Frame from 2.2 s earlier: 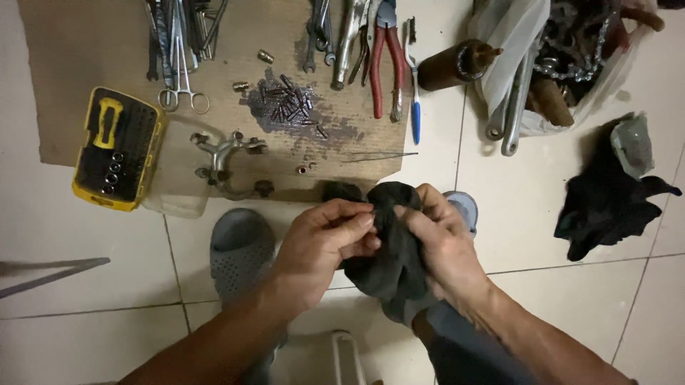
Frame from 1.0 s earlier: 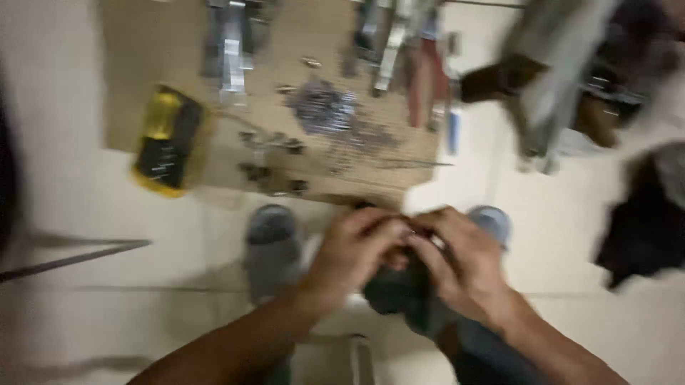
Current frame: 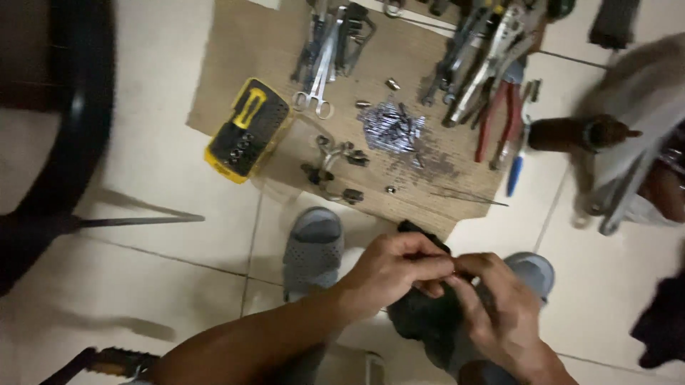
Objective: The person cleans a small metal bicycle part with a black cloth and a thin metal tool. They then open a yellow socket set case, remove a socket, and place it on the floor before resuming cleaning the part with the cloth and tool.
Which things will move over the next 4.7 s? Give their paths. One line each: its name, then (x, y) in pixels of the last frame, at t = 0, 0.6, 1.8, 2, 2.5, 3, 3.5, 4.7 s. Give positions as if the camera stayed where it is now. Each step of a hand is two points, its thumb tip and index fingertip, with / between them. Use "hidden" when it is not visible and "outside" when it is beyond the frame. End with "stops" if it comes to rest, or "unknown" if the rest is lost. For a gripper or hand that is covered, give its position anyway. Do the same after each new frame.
small metal socket: (451, 274) hidden (253, 124) (255, 123) hidden hidden hidden hidden
left hand: (452, 263)/(452, 264) (417, 251)/(419, 243) (246, 130)/(247, 108) (249, 130)/(251, 107) (241, 126)/(242, 121) (256, 123)/(251, 120) (254, 126)/(253, 124) (259, 125)/(249, 129)
right hand: (455, 279)/(453, 267) (438, 286)/(438, 270) (468, 284)/(467, 269) (464, 285)/(463, 273) (465, 285)/(463, 272) (462, 282)/(461, 273) stops

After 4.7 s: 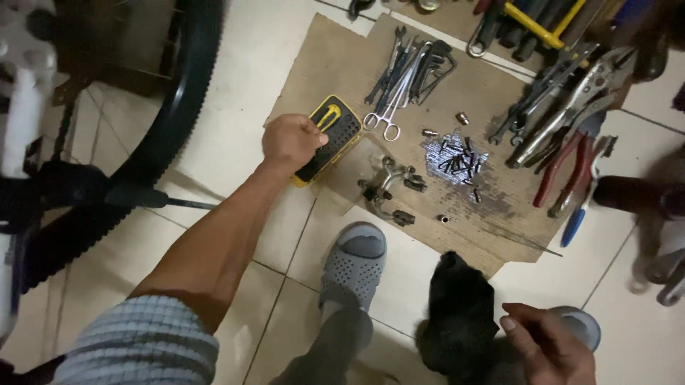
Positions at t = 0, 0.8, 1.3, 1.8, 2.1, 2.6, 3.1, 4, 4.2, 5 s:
left hand: (326, 138)/(316, 140) (328, 137)/(317, 141) (325, 140)/(317, 142) (321, 139)/(315, 144) (320, 145)/(318, 138) (327, 135)/(327, 126) (330, 129)/(331, 118) (333, 134)/(328, 122) (332, 135)/(331, 128) (325, 127)/(324, 137)

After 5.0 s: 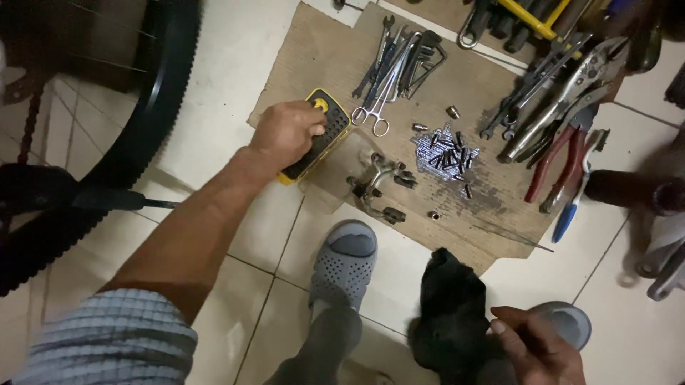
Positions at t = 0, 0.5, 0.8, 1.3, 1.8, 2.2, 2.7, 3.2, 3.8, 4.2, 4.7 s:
yellow socket set case with clear lid: (316, 137) (317, 137) (312, 138) (304, 139) (291, 156) (283, 160) (242, 160) (216, 168) (218, 174) (192, 212) outside
metal bicycle brake caliper: (377, 182) (377, 182) (377, 182) (377, 182) (377, 182) (379, 189) (351, 185) (334, 179) (357, 159) hidden hidden
left hand: (314, 123)/(314, 134) (322, 127)/(314, 107) (324, 125)/(320, 95) (320, 124)/(307, 86) (308, 138)/(298, 124) (301, 145)/(289, 127) (255, 134)/(250, 122) (218, 132)/(215, 134) (210, 131)/(213, 136) (189, 156)/(187, 151) unknown
right hand: (494, 327)/(492, 316) (486, 322)/(484, 314) (461, 300)/(465, 278) (382, 230)/(389, 213) (364, 230)/(369, 215) (358, 220)/(390, 199) (353, 200)/(380, 182) (348, 234)/(378, 219) (341, 166)/(341, 185) (336, 201)/(364, 183) outside

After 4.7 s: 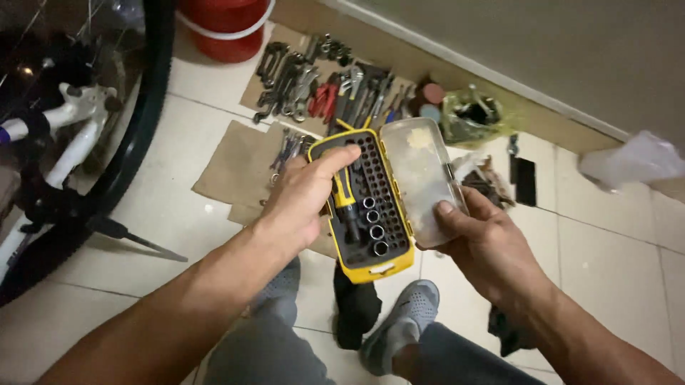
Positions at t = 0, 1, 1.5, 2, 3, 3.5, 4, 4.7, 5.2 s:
yellow socket set case with clear lid: (361, 205) (518, 346) (525, 345) (527, 331) (543, 344) (544, 327) (550, 333) (556, 338) (558, 343)
small metal socket: hidden hidden (628, 325) (633, 348) (636, 348) (609, 367) (590, 354) (578, 341) (581, 349)
left hand: (376, 143)/(354, 158) (530, 292)/(512, 270) (520, 277)/(504, 272) (517, 273)/(507, 256) (518, 298)/(533, 314) (519, 281)/(527, 293) (540, 302)/(540, 303) (549, 314)/(539, 319) (554, 324)/(547, 328)
right hand: (435, 202)/(431, 185) (519, 307)/(529, 280) (623, 331)/(628, 309) (635, 357)/(629, 332) (636, 352)/(633, 341) (611, 377)/(619, 358) (593, 357)/(605, 347) (585, 341)/(594, 340) (587, 343)/(596, 344)

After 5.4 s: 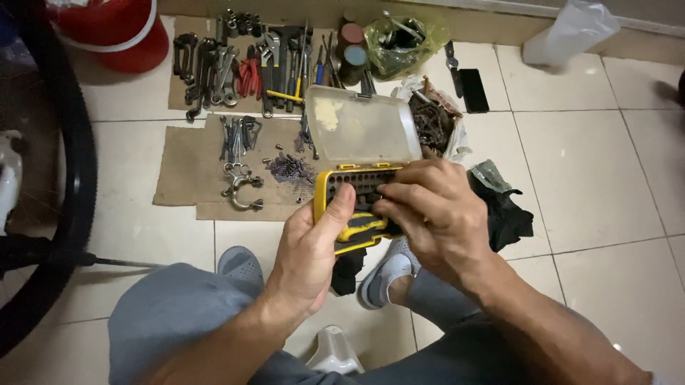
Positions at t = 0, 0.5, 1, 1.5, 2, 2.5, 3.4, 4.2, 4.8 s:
yellow socket set case with clear lid: (366, 206) (372, 205) (375, 212) (371, 213) (369, 208) (357, 200) (223, 196) (285, 223) (280, 227)
small metal socket: (374, 198) (377, 202) (376, 214) (372, 208) (369, 203) (349, 192) (349, 192) hidden hidden
small metal socket: hidden hidden hidden hidden hidden hidden (300, 185) (319, 181) (334, 178)
left hand: (348, 188)/(366, 199) (356, 202)/(367, 194) (385, 228)/(364, 202) (382, 220)/(360, 199) (349, 191)/(353, 199) (286, 167)/(326, 178) (154, 175)/(197, 174) (267, 224)/(277, 235) (275, 225)/(277, 236)
right hand: (376, 205)/(381, 191) (386, 205)/(422, 134) (382, 216)/(397, 144) (376, 214)/(394, 150) (378, 209)/(387, 151) (395, 184)/(387, 153) (334, 206)/(337, 200) (318, 186)/(324, 189) (349, 188)/(343, 189)

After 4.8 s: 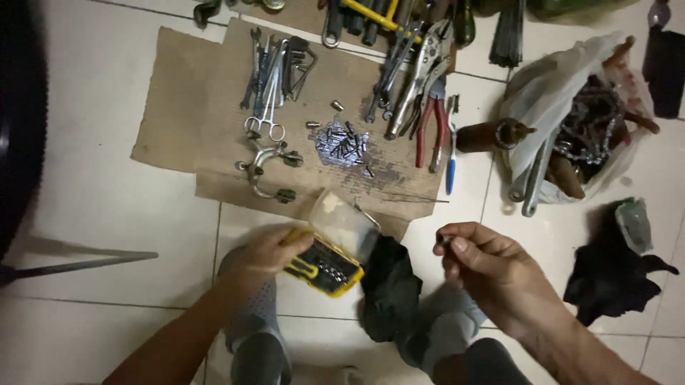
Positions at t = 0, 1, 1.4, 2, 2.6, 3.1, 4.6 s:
yellow socket set case with clear lid: (321, 263) (339, 226) stops
small metal socket: (443, 238) (434, 223) (428, 223) (392, 212) (393, 212) (403, 228) (404, 242)
thin metal tweezers: (415, 199) (415, 199) (415, 199) (416, 198) (428, 246) stops
left hand: (312, 240)/(311, 252) (425, 247)/(423, 211) (431, 229)/(429, 203) (382, 225)/(386, 206) (382, 219)/(388, 207) (396, 235)/(402, 222) (394, 231)/(392, 257)
right hand: (455, 245)/(442, 237) (437, 230)/(428, 214) (434, 229)/(425, 217) (420, 202)/(415, 201) (420, 241)/(407, 230) (419, 253)/(402, 228) (417, 257)/(401, 235)

